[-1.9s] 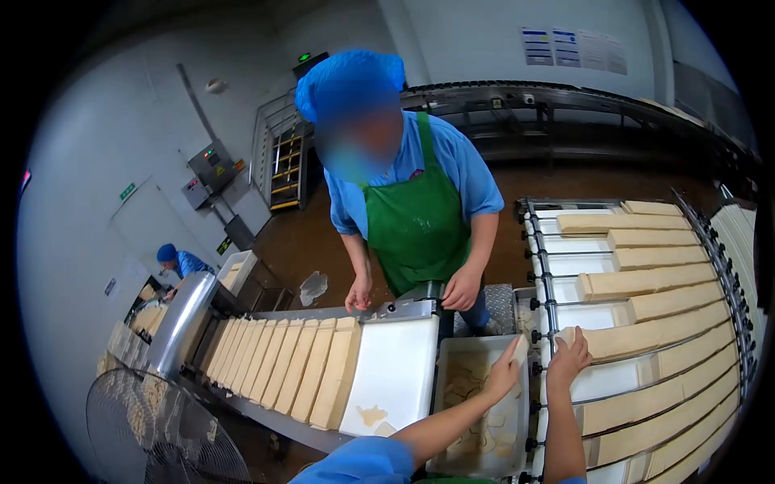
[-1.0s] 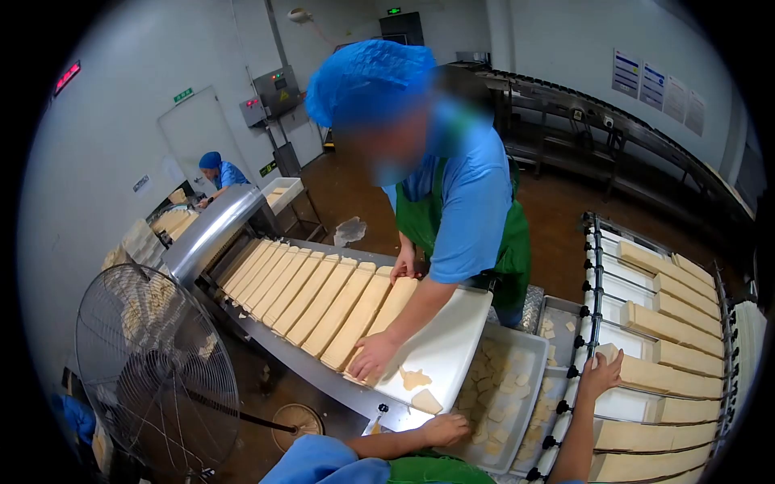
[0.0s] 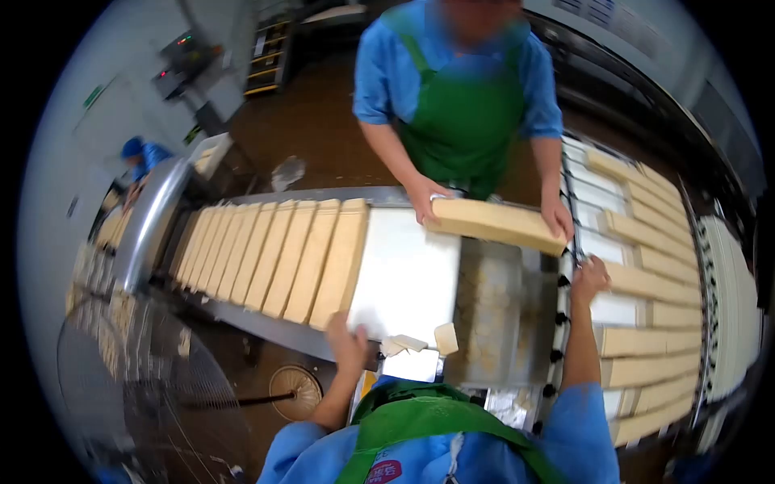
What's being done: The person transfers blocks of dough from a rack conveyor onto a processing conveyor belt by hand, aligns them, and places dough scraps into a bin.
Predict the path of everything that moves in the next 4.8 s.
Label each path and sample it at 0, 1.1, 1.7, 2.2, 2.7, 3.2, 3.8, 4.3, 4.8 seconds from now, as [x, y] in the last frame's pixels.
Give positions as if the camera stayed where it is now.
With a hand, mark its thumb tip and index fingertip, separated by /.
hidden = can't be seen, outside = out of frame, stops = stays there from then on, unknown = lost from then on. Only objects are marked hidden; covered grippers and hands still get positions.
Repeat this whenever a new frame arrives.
long dough block: [341, 264] [353, 257] [385, 266] [416, 275] [562, 296] [617, 307] [636, 311] stops
left hand: [362, 329]/[347, 315] [359, 330]/[328, 308] [369, 334]/[347, 302] [386, 328]/[364, 297] [495, 315]/[500, 278] [575, 317]/[589, 291] [589, 323]/[604, 303] [588, 324]/[604, 306] [576, 324]/[587, 308]
right hand: [579, 269]/[580, 263] [358, 239]/[373, 220] [396, 227]/[417, 213] [424, 237]/[452, 223] [597, 284]/[612, 296] [645, 304]/[642, 312] [653, 309]/[659, 309] [656, 301]/[665, 307] [667, 331]/[675, 348]

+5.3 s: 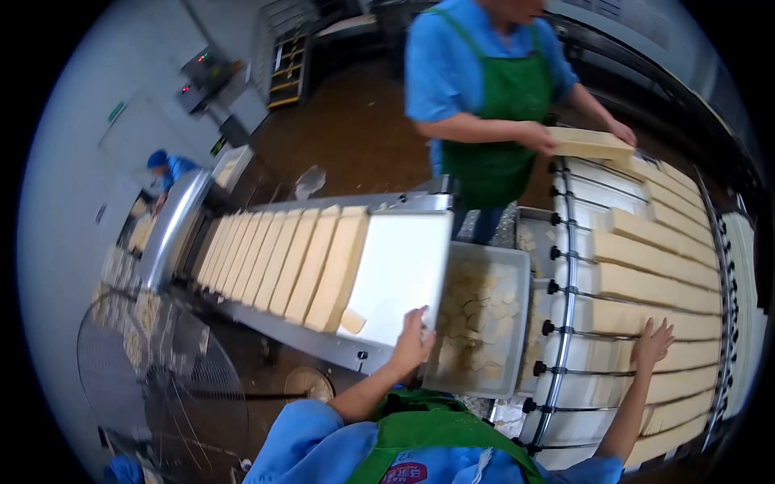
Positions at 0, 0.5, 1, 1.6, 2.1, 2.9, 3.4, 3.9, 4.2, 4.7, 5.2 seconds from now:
long dough block: [338, 269] [349, 268] [353, 269] [373, 275] [456, 308] [595, 434] [612, 432] [602, 427] [627, 429] stops
long dough block: [294, 260] [294, 260] [294, 260] [294, 260] [294, 260] [294, 260] [294, 260] [294, 260] [294, 260] [343, 271] [348, 264]
small dough scrap: hidden hidden hidden hidden hidden hidden hidden [544, 392] [456, 345] hidden hidden
left hand: [430, 333]/[423, 306] [341, 327]/[314, 316] [345, 325]/[321, 314] [349, 329]/[333, 305] [396, 334]/[390, 298] [530, 446]/[558, 436] [552, 440]/[579, 434] [526, 400]/[554, 390] [459, 348]/[462, 328] [328, 327]/[306, 316] [341, 320]/[315, 304]
right hand: [650, 322]/[666, 321] [467, 293]/[476, 268] [360, 238]/[375, 217] [380, 233]/[407, 217] [509, 302]/[544, 311] [639, 412]/[638, 422] [647, 414]/[652, 420] [642, 401]/[659, 409] [608, 355]/[636, 351] [428, 317]/[443, 285] [356, 256]/[365, 234]

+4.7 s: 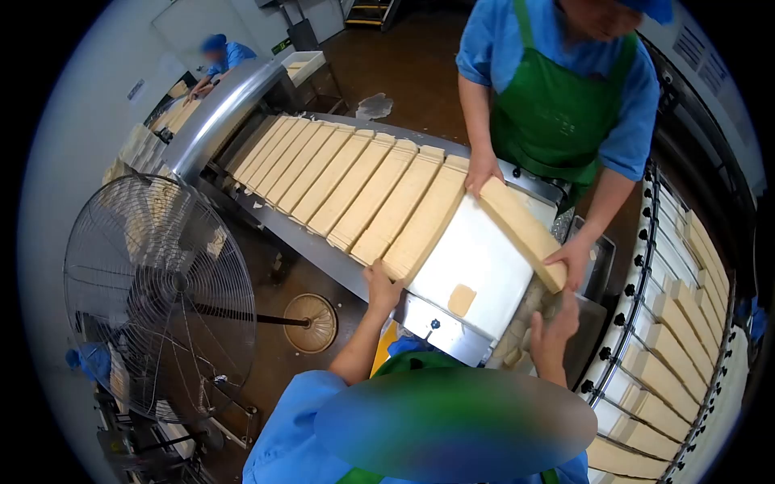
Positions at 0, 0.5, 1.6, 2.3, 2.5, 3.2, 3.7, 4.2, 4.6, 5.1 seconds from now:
long dough block: [426, 220] [441, 220] [510, 277] [555, 474] [563, 478] [591, 480] hidden hidden hidden hidden
long dough block: [373, 196] [373, 196] [373, 196] [373, 196] [373, 196] [373, 196] [373, 196] [423, 215] [428, 218] [455, 237]
small dough scrap: hidden hidden hidden hidden hidden [585, 386] [474, 324] hidden hidden hidden
left hand: [402, 280]/[378, 260] [425, 279]/[396, 251] [468, 303]/[467, 268] [521, 481]/[552, 478] [529, 480]/[554, 481] [574, 395]/[596, 368] [477, 323]/[480, 306] [400, 275]/[376, 250] [410, 274]/[384, 242] [417, 281]/[405, 244]
right hand: [540, 315]/[568, 291] [460, 214]/[477, 195] [563, 269]/[586, 282] [594, 479]/outside [603, 480]/outside [620, 441]/[629, 445] [586, 362]/[596, 352] [471, 274]/[473, 263] [432, 189]/[448, 169] [476, 190]/[504, 186]

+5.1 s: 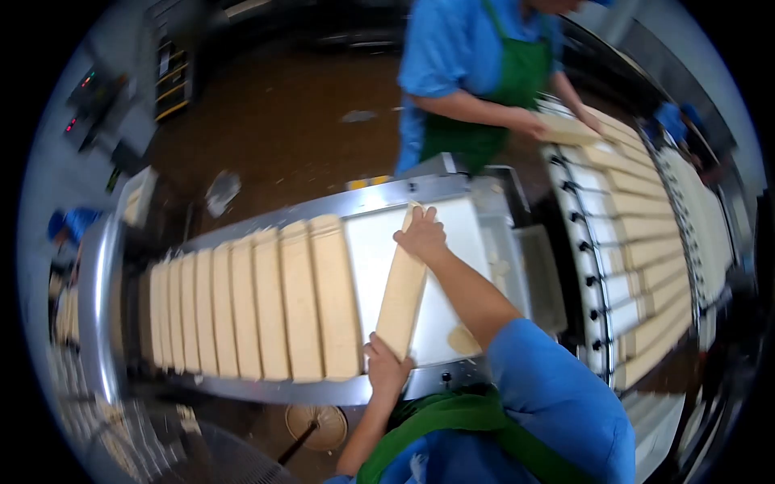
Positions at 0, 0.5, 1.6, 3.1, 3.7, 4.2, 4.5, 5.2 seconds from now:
long dough block: [402, 288] [554, 289] [640, 314] [655, 315] [649, 318] [658, 320] [654, 319] [646, 316]
long dough block: [300, 302] [300, 302] [300, 302] [300, 302] [300, 302] [300, 302] [300, 302] [374, 295]
left hand: [410, 358]/[373, 335] [508, 330]/[509, 298] [618, 336]/[626, 316] [521, 350]/[521, 345] [522, 350]/[521, 345] [520, 353]/[518, 350] [522, 355]/[522, 349] [402, 368]/[366, 370]
right hand: [398, 236]/[419, 212] [582, 265]/[599, 264] [649, 304]/[655, 303] [613, 325]/[616, 320] [614, 327]/[616, 321] [619, 325]/[619, 315] [616, 325]/[616, 317] [542, 307]/[541, 296]

